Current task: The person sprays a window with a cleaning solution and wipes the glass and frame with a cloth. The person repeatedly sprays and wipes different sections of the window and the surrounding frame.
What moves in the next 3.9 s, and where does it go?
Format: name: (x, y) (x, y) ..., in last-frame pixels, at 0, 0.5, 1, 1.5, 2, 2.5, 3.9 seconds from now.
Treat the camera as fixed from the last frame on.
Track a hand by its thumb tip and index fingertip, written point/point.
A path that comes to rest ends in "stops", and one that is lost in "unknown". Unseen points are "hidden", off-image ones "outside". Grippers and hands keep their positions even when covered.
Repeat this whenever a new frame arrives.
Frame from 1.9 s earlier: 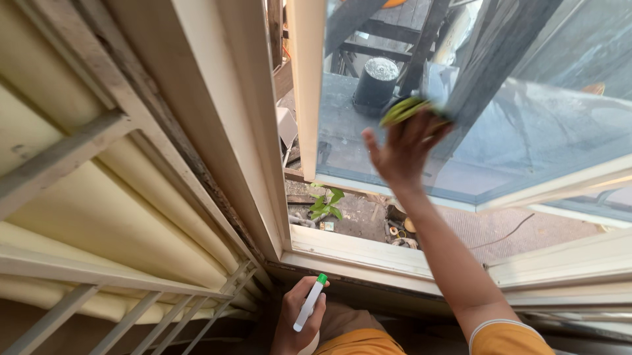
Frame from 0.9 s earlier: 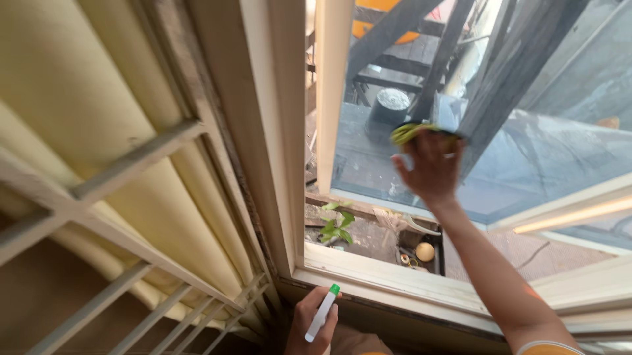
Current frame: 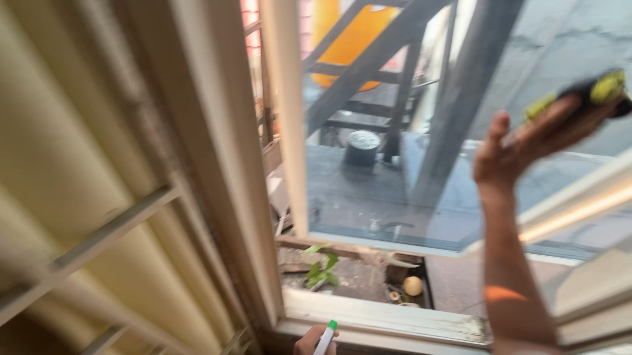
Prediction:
white spray bottle with green nozzle: (325, 340) (329, 339) (333, 338) (337, 337) (345, 337) (388, 286) (458, 105)
yellow and black cloth: (583, 96) (478, 165) (480, 163) (494, 141) (601, 104) outside outside
right hand: (489, 128)/(552, 108) (427, 178)/(472, 157) (435, 176)/(472, 153) (446, 158)/(490, 141) (511, 131)/(573, 119) (567, 144)/outside (593, 61)/outside

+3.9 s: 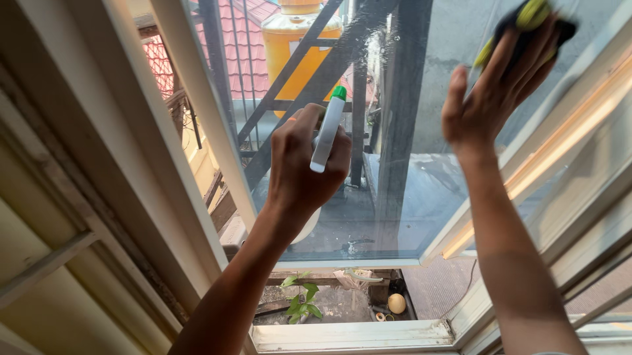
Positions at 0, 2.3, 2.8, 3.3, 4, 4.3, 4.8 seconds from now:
white spray bottle with green nozzle: (327, 133) (226, 204) (302, 166) (324, 166) (352, 193) (340, 219) (342, 236)
yellow and black cloth: (525, 32) hidden (428, 80) (370, 94) (472, 120) (377, 159) (458, 99)
left hand: (338, 131)/(332, 130) (237, 198)/(240, 192) (317, 162)/(317, 157) (344, 158)/(345, 156) (364, 188)/(359, 184) (352, 214)/(349, 207) (351, 233)/(350, 226)

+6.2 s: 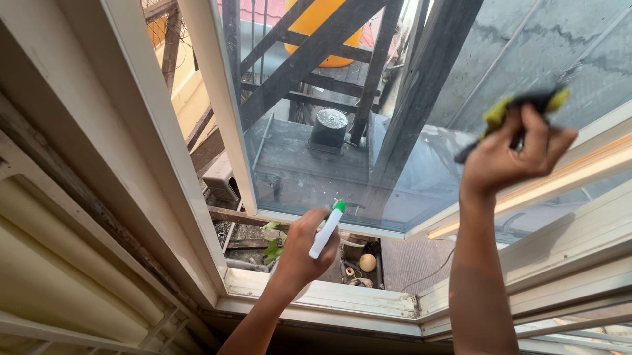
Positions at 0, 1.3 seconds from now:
white spray bottle with green nozzle: (326, 232) (279, 208)
yellow and black cloth: (518, 111) (527, 83)
left hand: (331, 232)/(332, 221) (292, 199)/(295, 192)
right hand: (505, 114)/(505, 116) (484, 106)/(501, 79)

